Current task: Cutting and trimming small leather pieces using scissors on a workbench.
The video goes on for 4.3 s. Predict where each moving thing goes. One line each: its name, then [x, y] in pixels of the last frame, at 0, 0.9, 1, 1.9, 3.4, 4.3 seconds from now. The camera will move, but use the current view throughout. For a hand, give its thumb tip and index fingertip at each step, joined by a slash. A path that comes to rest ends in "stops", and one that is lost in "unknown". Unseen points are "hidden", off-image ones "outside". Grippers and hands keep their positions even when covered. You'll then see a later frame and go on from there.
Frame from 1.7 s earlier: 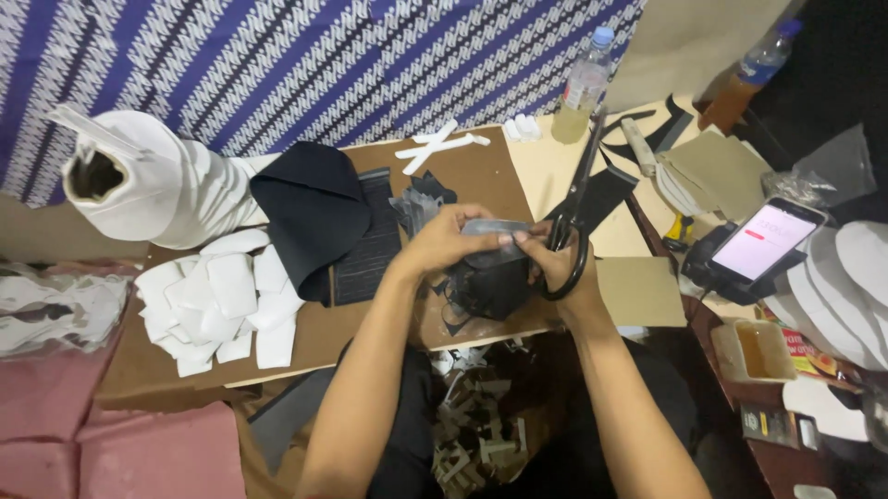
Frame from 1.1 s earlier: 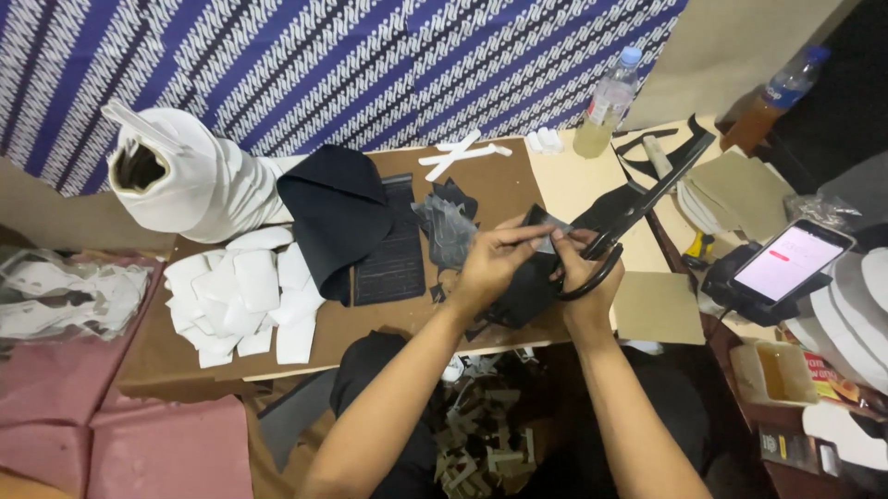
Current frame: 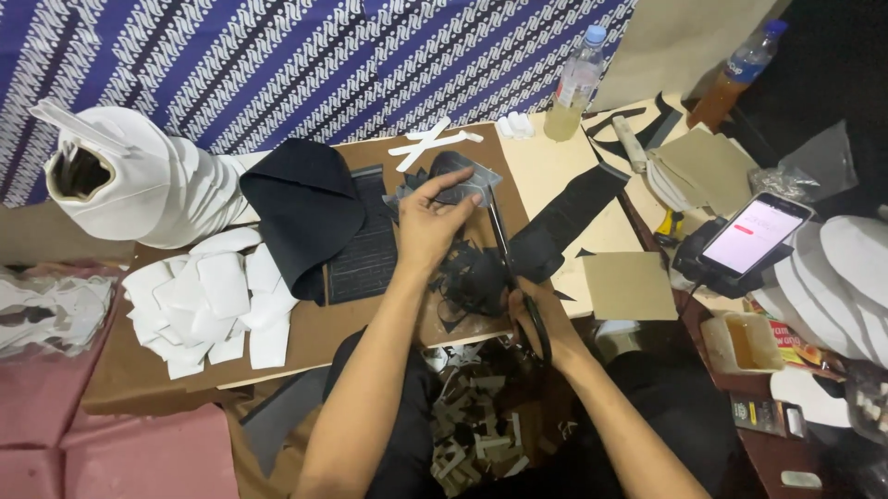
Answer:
small dark grey leather piece: [468, 184] [474, 188] [474, 188] [474, 187] [492, 186] [495, 197]
left hand: [478, 202]/[467, 173] [489, 206]/[477, 177] [488, 206]/[477, 176] [490, 206]/[479, 177] [507, 217]/[499, 167] [498, 232]/[491, 176]
right hand: [512, 284]/[509, 315] [510, 279]/[508, 313] [509, 285]/[508, 311] [513, 275]/[511, 319] [523, 289]/[510, 296] [532, 282]/[518, 316]

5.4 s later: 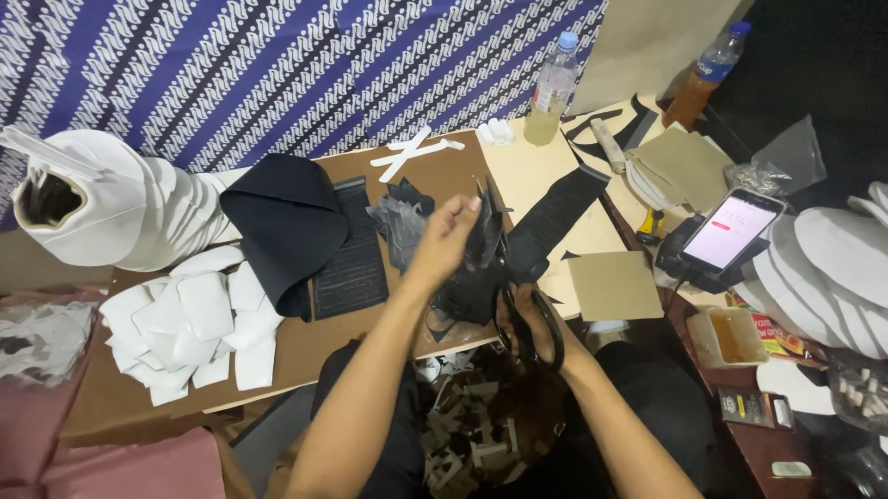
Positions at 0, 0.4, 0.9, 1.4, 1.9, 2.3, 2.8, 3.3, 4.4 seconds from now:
large black scissors: [505, 270] [508, 270] [507, 268] [516, 252] [550, 239] [562, 243] [562, 248] [619, 224] [609, 243]
small dark grey leather piece: [483, 230] [490, 228] [484, 232] [449, 201] [417, 223] hidden hidden hidden hidden
long black leather strip: [530, 245] [530, 245] [530, 245] [530, 245] [530, 245] [522, 256] [552, 223] [528, 240] [534, 227]
left hand: [475, 202]/[482, 213] [483, 203]/[488, 218] [479, 204]/[484, 216] [431, 191]/[440, 192] [442, 238]/[404, 222] [492, 263]/[475, 252] [495, 242]/[495, 226] [489, 266]/[481, 239] [505, 235]/[502, 212]
right hand: [522, 280]/[502, 320] [519, 282]/[505, 321] [510, 295]/[509, 324] [513, 264]/[511, 306] [555, 239]/[535, 286] [560, 243]/[546, 288] [587, 215]/[539, 244] [551, 209]/[576, 217] [538, 229]/[562, 235]

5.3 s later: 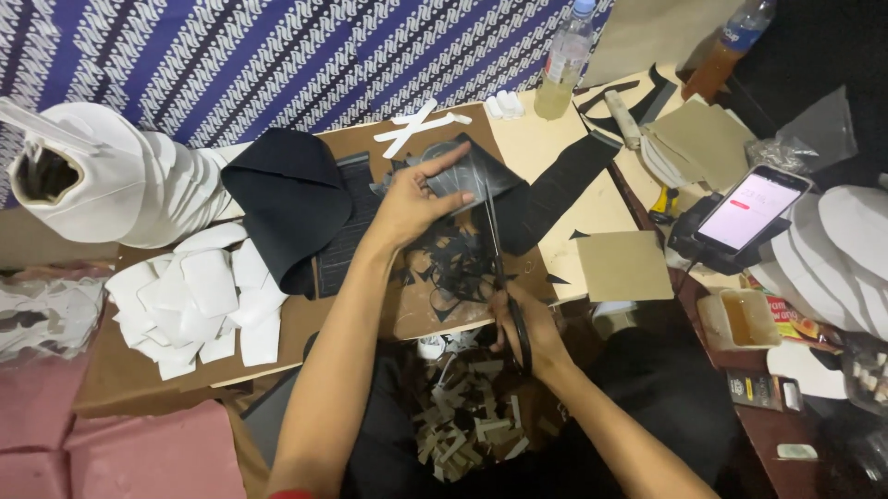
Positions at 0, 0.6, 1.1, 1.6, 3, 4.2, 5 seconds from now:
left hand: [471, 205]/[462, 148] [477, 221]/[470, 166] [479, 223]/[471, 167] [480, 220]/[472, 160] [482, 191]/[473, 160] [474, 211]/[482, 170] [475, 190]/[475, 217]
right hand: [495, 290]/[491, 317] [495, 291]/[489, 320] [499, 289]/[494, 331] [495, 288]/[499, 334] [503, 280]/[496, 317] [514, 249]/[478, 290] [497, 266]/[471, 292]

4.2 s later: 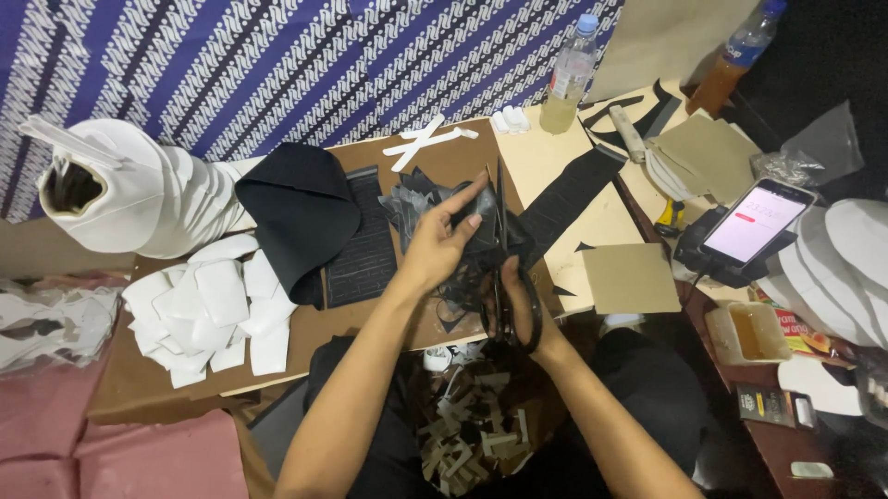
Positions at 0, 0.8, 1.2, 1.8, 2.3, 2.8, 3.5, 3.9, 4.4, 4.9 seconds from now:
small dark grey leather piece: hidden [472, 226] [471, 226] [470, 221] [464, 219] [459, 214] [468, 187] [471, 187] [463, 187] [471, 190]
left hand: [479, 218]/[487, 178] [480, 198]/[480, 225] [475, 195]/[479, 216] [481, 195]/[479, 215] [474, 197]/[472, 218] [471, 202]/[464, 217] [446, 166]/[447, 161] [467, 207]/[462, 186] [470, 205]/[463, 187] [480, 211]/[465, 180]
right hand: [518, 256]/[483, 296] [502, 273]/[477, 299] [506, 268]/[474, 301] [511, 273]/[484, 302] [514, 276]/[494, 311] [517, 280]/[505, 321] [523, 276]/[511, 321] [499, 270]/[486, 316] [493, 273]/[485, 314] [499, 267]/[483, 304]

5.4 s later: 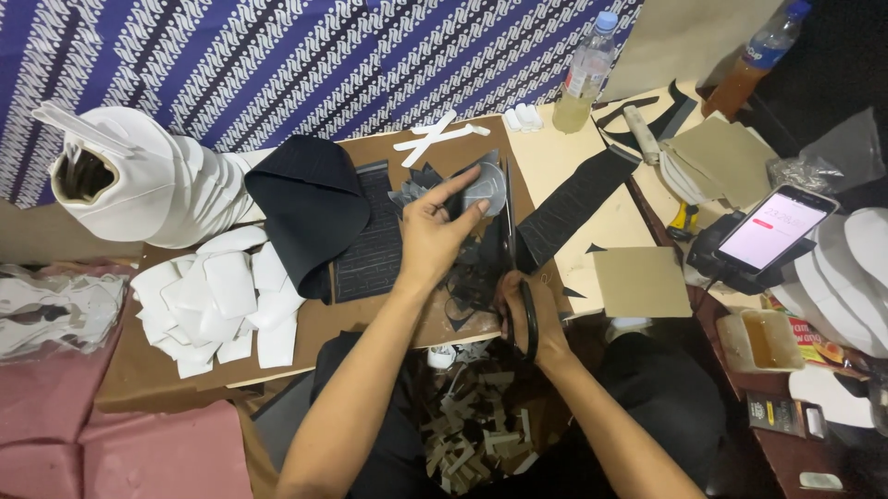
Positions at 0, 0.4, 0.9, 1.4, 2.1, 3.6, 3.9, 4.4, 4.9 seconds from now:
small dark grey leather piece: [484, 187] [480, 187] [484, 202] [478, 202] [479, 199] [464, 197] stops
left hand: [482, 209]/[472, 175] [481, 209]/[472, 169] [496, 224]/[491, 178] [480, 219]/[481, 172] [493, 193]/[475, 165] [485, 208]/[481, 163] [487, 204]/[474, 162] [491, 211]/[476, 154] [490, 212]/[479, 152]
right hand: [514, 268]/[501, 309] [512, 272]/[503, 317] [524, 266]/[504, 303] [525, 265]/[506, 311] [516, 271]/[492, 316] [515, 273]/[503, 325] [509, 277]/[500, 329] [507, 279]/[492, 316] [508, 279]/[498, 327]

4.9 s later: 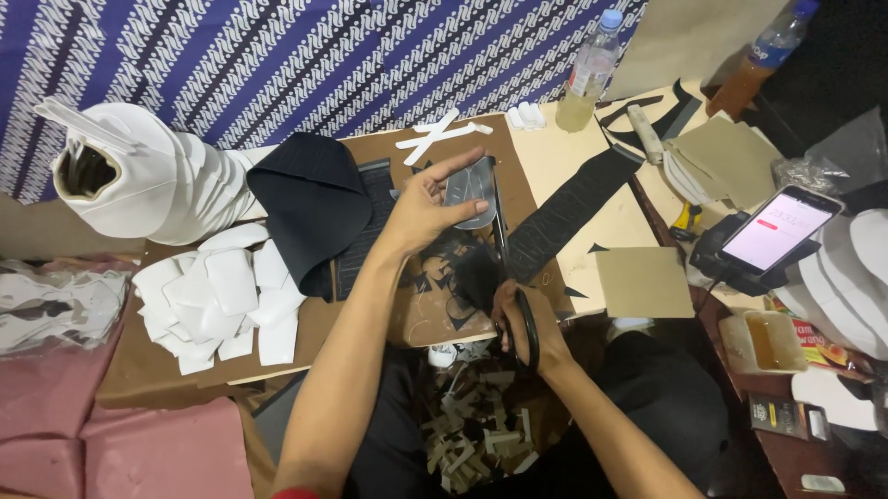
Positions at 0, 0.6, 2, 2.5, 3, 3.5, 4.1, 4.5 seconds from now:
large black scissors: [505, 259] [505, 261] [508, 257] [568, 210] [597, 211] [507, 251] [503, 254] [497, 258]
small dark grey leather piece: [470, 193] [471, 193] [478, 201] [487, 237] [497, 207] [435, 163] [450, 168] [455, 172]
left hand: [493, 210]/[482, 150] [492, 212]/[483, 149] [499, 220]/[490, 158] [500, 256]/[508, 190] [513, 223]/[504, 196] [448, 177]/[430, 159] [463, 189]/[450, 171] [472, 201]/[456, 177]
right hand: [510, 277]/[500, 326] [510, 282]/[499, 326] [503, 273]/[503, 320] [518, 242]/[523, 256] [517, 227]/[536, 229] [491, 279]/[508, 295] [496, 276]/[501, 288] [491, 283]/[489, 294]

